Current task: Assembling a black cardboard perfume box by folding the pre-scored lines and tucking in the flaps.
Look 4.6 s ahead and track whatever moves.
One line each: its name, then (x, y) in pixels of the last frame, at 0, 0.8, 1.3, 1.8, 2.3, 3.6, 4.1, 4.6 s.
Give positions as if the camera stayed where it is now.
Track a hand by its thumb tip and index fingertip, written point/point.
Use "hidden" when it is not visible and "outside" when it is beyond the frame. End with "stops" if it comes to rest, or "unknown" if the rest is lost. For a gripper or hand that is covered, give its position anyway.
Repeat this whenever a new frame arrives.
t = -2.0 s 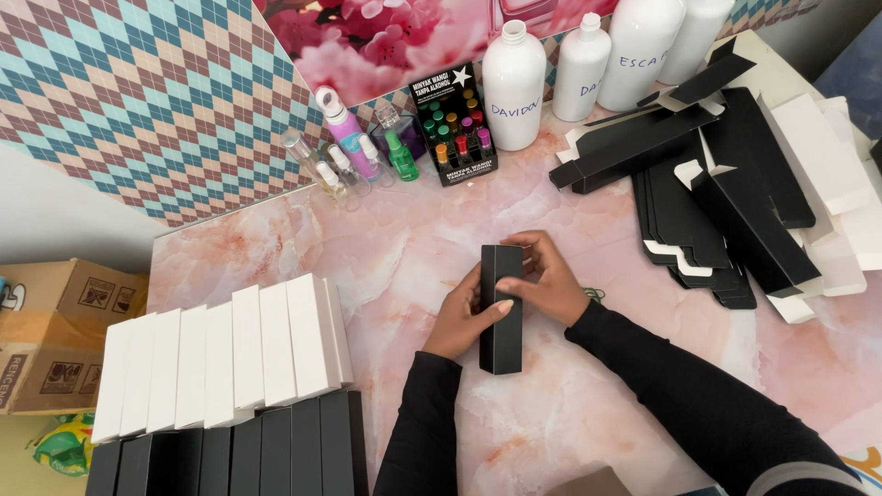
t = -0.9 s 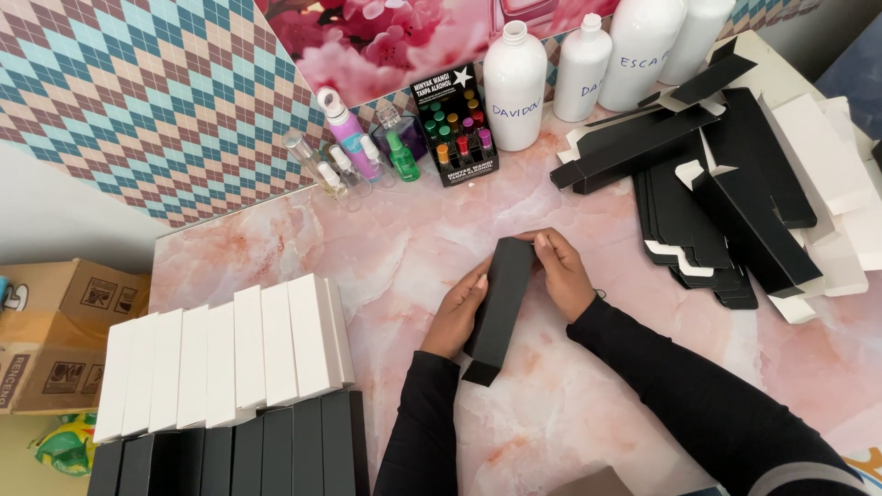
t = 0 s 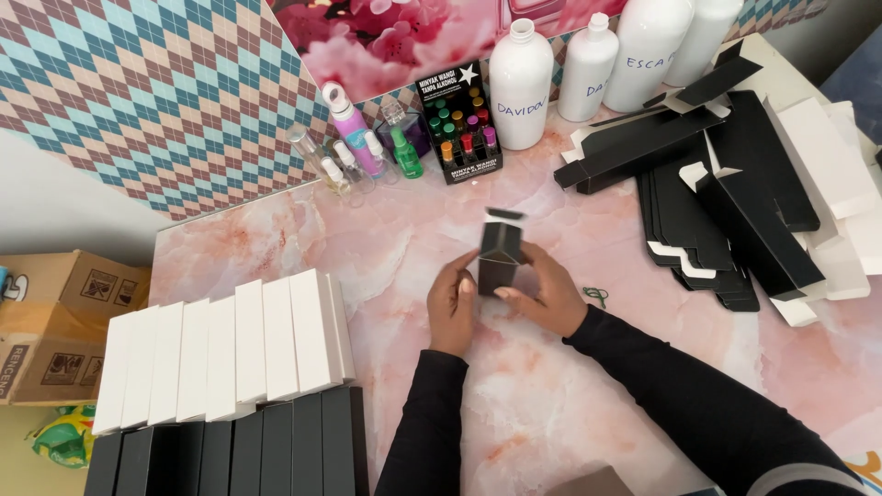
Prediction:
black cardboard perfume box: (499, 259) (491, 291) (490, 293) (491, 291) (493, 280) (509, 302) (498, 291) (517, 281)
left hand: (463, 274)/(477, 249) (494, 316)/(480, 285) (494, 316)/(483, 300) (489, 314)/(484, 297) (473, 284)/(458, 248) (510, 294)/(505, 256) (477, 270)/(490, 253) (486, 302)/(502, 255)
right hand: (499, 290)/(505, 244) (509, 315)/(498, 288) (507, 308)/(496, 301) (503, 310)/(496, 298) (497, 302)/(523, 238) (527, 248)/(520, 240) (501, 295)/(522, 216) (536, 235)/(540, 225)

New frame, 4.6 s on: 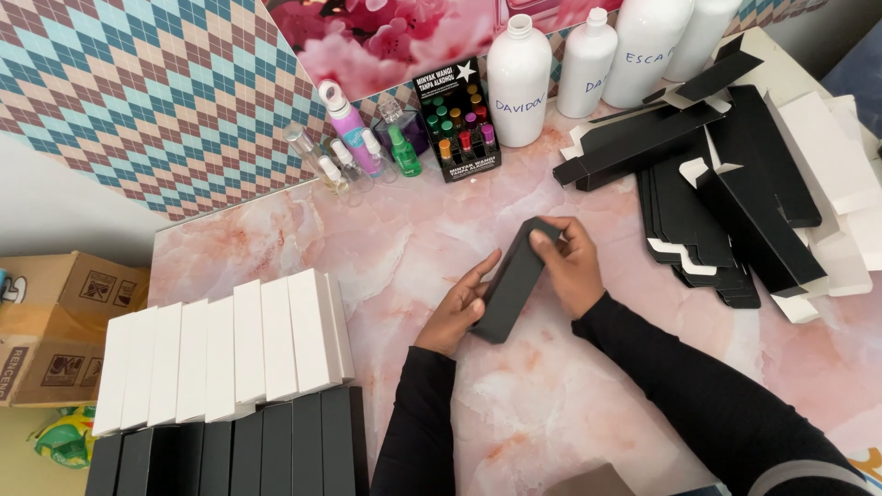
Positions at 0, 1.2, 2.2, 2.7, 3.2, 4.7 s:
black cardboard perfume box: (515, 280) (522, 255) (521, 245) (520, 244) (520, 247) (491, 317)
left hand: (484, 302)/(500, 254) (499, 293)/(476, 257) (476, 271)/(468, 264) (472, 268)/(465, 251) (475, 271)/(471, 259) (480, 270)/(498, 245)
right hand: (534, 234)/(538, 223) (556, 215)/(560, 223) (559, 212)/(564, 215) (563, 213)/(568, 215) (558, 214)/(563, 215) (520, 249)/(521, 243)

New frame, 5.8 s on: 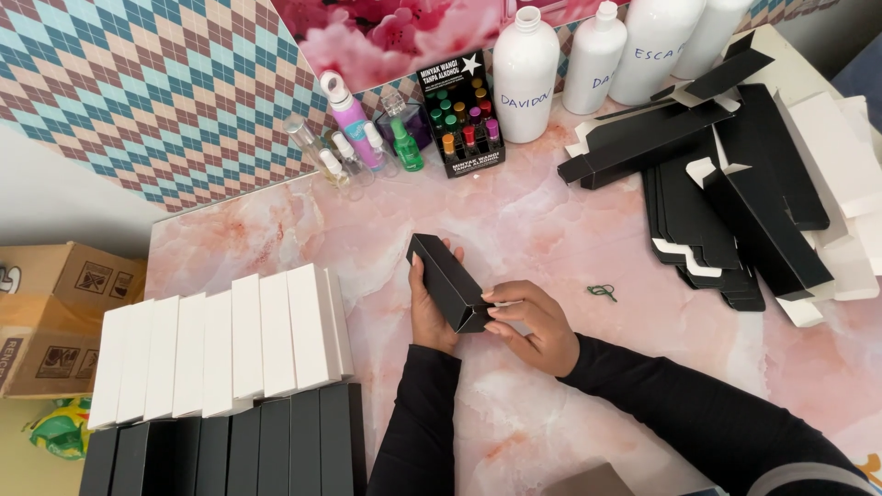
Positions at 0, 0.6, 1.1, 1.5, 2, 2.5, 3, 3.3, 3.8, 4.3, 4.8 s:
black cardboard perfume box: (448, 282) (454, 282) (481, 237) (495, 236) (496, 234) (492, 230) (492, 228) (506, 227) (518, 242) (520, 244) (500, 246)
left hand: (420, 256)/(427, 250) (421, 253)/(424, 249) (465, 261)/(470, 236) (494, 285)/(472, 237) (484, 278)/(475, 240) (473, 287)/(466, 251) (484, 281)/(470, 237) (478, 276)/(475, 242) (459, 272)/(481, 245) (456, 267)/(481, 259) (433, 261)/(430, 235)
right hand: (490, 327)/(491, 312) (491, 314)/(503, 309) (496, 299)/(493, 298) (500, 288)/(496, 276) (499, 289)/(491, 275) (501, 293)/(489, 287) (502, 286)/(489, 286) (498, 298)/(487, 297) (565, 224)/(597, 189) (540, 237)/(581, 205) (568, 230)/(569, 224)

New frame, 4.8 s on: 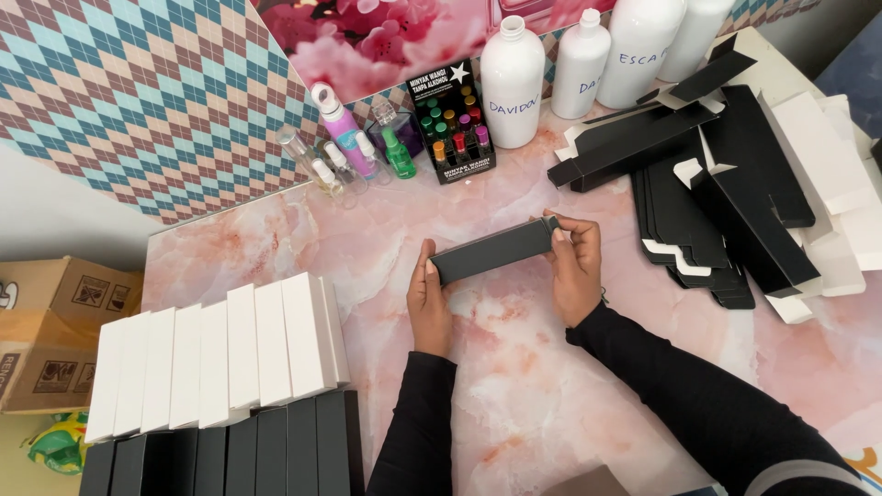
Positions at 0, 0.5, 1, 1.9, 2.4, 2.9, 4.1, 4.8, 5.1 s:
black cardboard perfume box: (493, 251) (493, 251) (506, 244) (529, 261) (522, 250) (524, 270) (487, 338) (494, 331) (493, 332)
left hand: (428, 267)/(425, 242) (430, 267)/(430, 243) (450, 271)/(432, 242) (509, 315)/(502, 279) (490, 294)/(499, 281) (497, 316)/(505, 286) (510, 402)/(465, 333) (511, 397)/(473, 335) (518, 397)/(468, 326)
right hand: (560, 233)/(561, 227) (552, 240)/(552, 238) (548, 230)/(554, 208) (521, 242)/(562, 206) (543, 230)/(565, 195) (534, 235)/(560, 206) (481, 350)/(473, 275) (488, 306)/(496, 260) (474, 310)/(483, 268)

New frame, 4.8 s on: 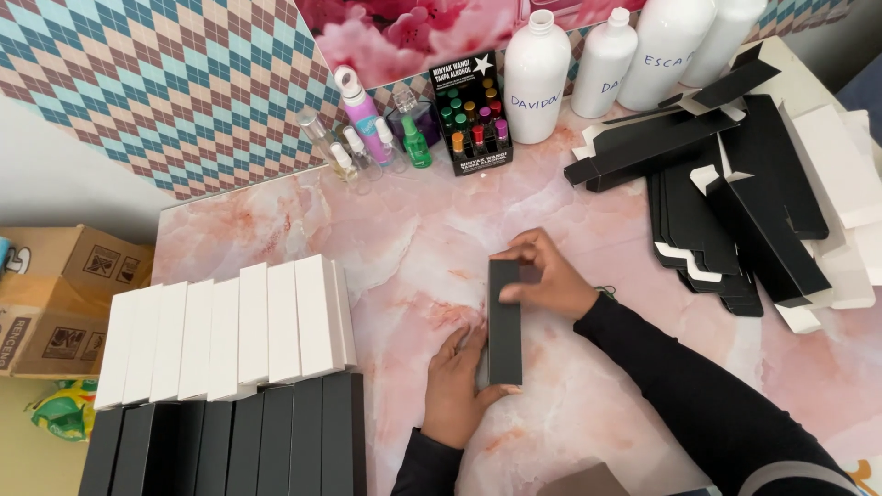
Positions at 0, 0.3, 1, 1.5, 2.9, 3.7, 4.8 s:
right hand: (502, 297)/(513, 252) (488, 300)/(498, 260) (496, 328)/(489, 261) (515, 247)/(517, 242) (508, 334)/(500, 230) (514, 306)/(499, 241) (510, 264)/(501, 253)

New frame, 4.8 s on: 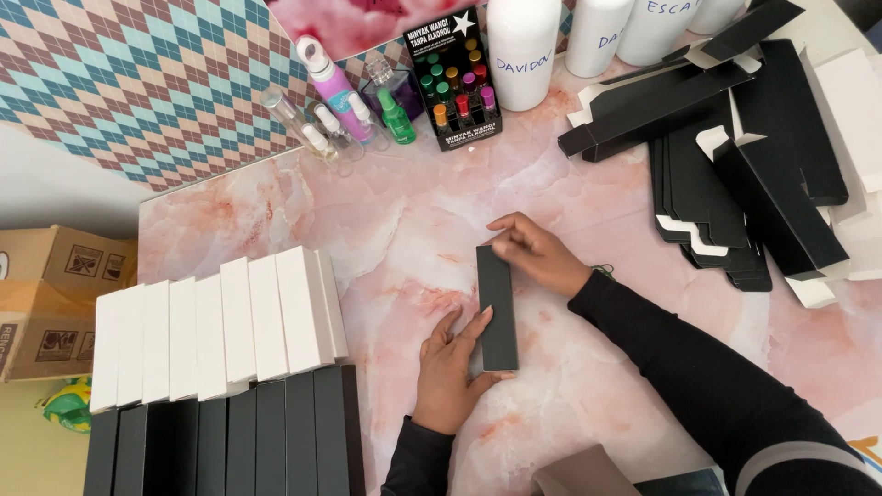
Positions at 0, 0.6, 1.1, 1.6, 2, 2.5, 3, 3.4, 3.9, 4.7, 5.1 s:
black cardboard perfume box: (496, 307) (496, 303) (500, 305) (498, 304) (498, 303) (502, 306) (497, 305) (499, 304) (497, 300) (422, 359) outside
left hand: (510, 372)/(489, 311) (506, 371)/(472, 304) (512, 372)/(484, 308) (512, 371)/(461, 299) (510, 370)/(484, 312) (512, 374)/(489, 312) (512, 369)/(478, 310) (509, 369)/(481, 310) (507, 363)/(508, 331) (429, 439)/(424, 419) outside
right hand: (499, 245)/(490, 233) (508, 237)/(497, 223) (497, 242)/(495, 235) (481, 293)/(476, 237) (484, 289)/(484, 228) (496, 247)/(499, 232) (493, 326)/(470, 243) (510, 228)/(497, 227) (496, 246)/(487, 240) (452, 296)/(444, 276) (210, 459)/(185, 431)

